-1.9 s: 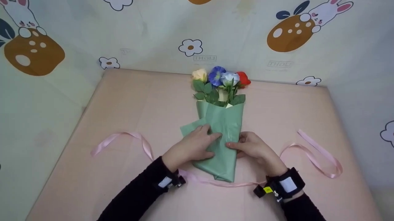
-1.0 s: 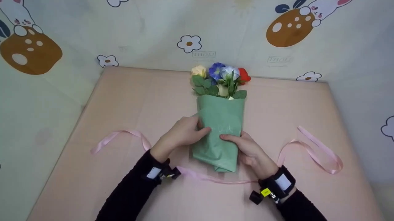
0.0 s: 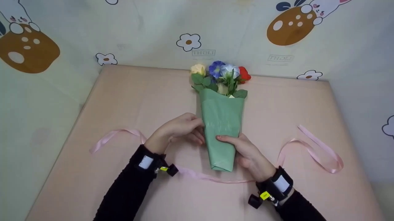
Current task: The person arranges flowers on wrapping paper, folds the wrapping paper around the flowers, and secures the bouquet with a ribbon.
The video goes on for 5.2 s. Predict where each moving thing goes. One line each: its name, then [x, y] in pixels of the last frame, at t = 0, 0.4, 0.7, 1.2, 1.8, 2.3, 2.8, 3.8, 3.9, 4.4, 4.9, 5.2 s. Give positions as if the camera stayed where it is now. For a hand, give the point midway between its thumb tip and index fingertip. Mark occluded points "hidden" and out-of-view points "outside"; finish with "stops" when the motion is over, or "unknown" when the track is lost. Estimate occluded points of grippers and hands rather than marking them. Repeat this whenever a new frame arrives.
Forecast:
flower bouquet wrapped in green paper: [221, 114] [220, 116] [220, 116] [218, 120] [217, 130] [218, 127] stops
pink satin ribbon: [219, 180] [219, 180] [219, 180] [219, 180] [219, 180] [219, 180] [205, 170] [236, 144] [238, 143] [239, 142] [240, 146] [239, 147]
left hand: [204, 132] [209, 129] [210, 128] [204, 121] [194, 114] [205, 131] [206, 129] [203, 133] [198, 134] [172, 155] [158, 152] [152, 150]
right hand: [215, 135] [213, 138] [213, 141] [208, 150] [213, 166] [213, 163] [234, 178] [239, 149] [242, 150] [262, 159] [288, 158] [291, 154]

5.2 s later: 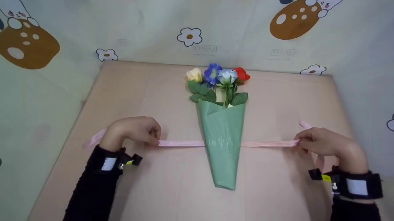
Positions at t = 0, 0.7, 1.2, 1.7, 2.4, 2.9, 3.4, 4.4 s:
left hand: [153, 146] [149, 117] [165, 106] [172, 115] [187, 107] [187, 110] [189, 97] [223, 111]
right hand: [294, 150] [286, 134] [283, 129] [280, 129] [281, 129] [280, 130] [280, 130] [258, 120]

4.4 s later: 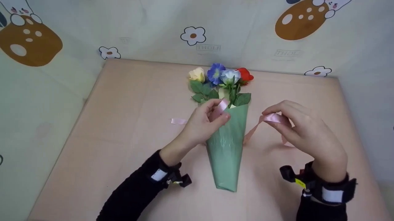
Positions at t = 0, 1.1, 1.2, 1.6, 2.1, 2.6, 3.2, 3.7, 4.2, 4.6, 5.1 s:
pink satin ribbon: [245, 141] [240, 126] [240, 124] [238, 122] [235, 125] [232, 127] [232, 130] [231, 130] [231, 131] [229, 129] [227, 124]
left hand: [226, 112] [235, 126] [233, 124] [234, 119] [228, 112] [224, 109] [230, 120] [229, 141] [217, 128] [202, 113] [180, 120]
right hand: [262, 122] [250, 111] [246, 109] [242, 108] [243, 125] [237, 132] [241, 132] [241, 128] [242, 128] [251, 132] [275, 129]

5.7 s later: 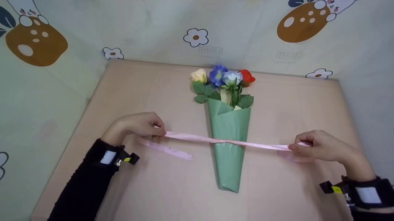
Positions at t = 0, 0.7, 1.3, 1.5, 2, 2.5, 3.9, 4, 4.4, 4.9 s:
left hand: [160, 139] [206, 146] [207, 147] [201, 146] [187, 146] [177, 142] [202, 147] stops
right hand: [293, 153] [245, 148] [244, 152] [249, 153] [262, 155] [275, 155] [250, 153] [251, 153] [253, 154] [253, 150]

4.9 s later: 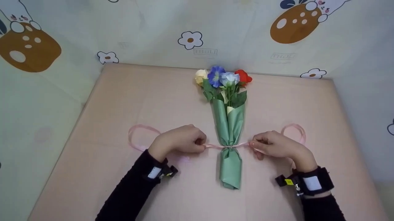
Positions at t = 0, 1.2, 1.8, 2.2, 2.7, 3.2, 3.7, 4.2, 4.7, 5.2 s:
pink satin ribbon: [229, 147] [229, 145] [230, 145] [229, 141] [228, 131] [228, 131] [228, 129] [226, 129] [226, 127] [224, 130]
left hand: [196, 150] [210, 103] [224, 100] [232, 112] [229, 114] [231, 120] [228, 117] [206, 117] [200, 85] [186, 83]
right hand: [250, 151] [263, 129] [266, 117] [247, 103] [235, 110] [237, 118] [242, 117] [243, 114] stops

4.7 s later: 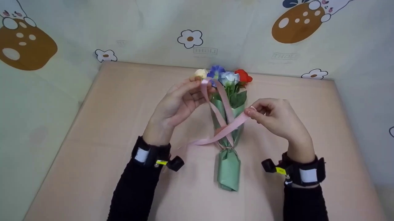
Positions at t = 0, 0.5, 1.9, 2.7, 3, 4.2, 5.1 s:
pink satin ribbon: [226, 129] [223, 132] [237, 146] [231, 145] [231, 145] [228, 140] [239, 146]
left hand: [199, 85] [185, 83] [239, 142] [232, 128] [230, 125] [227, 127] [232, 155]
right hand: [244, 115] [244, 115] [243, 114] [239, 115] [240, 123] [277, 117] [246, 143]

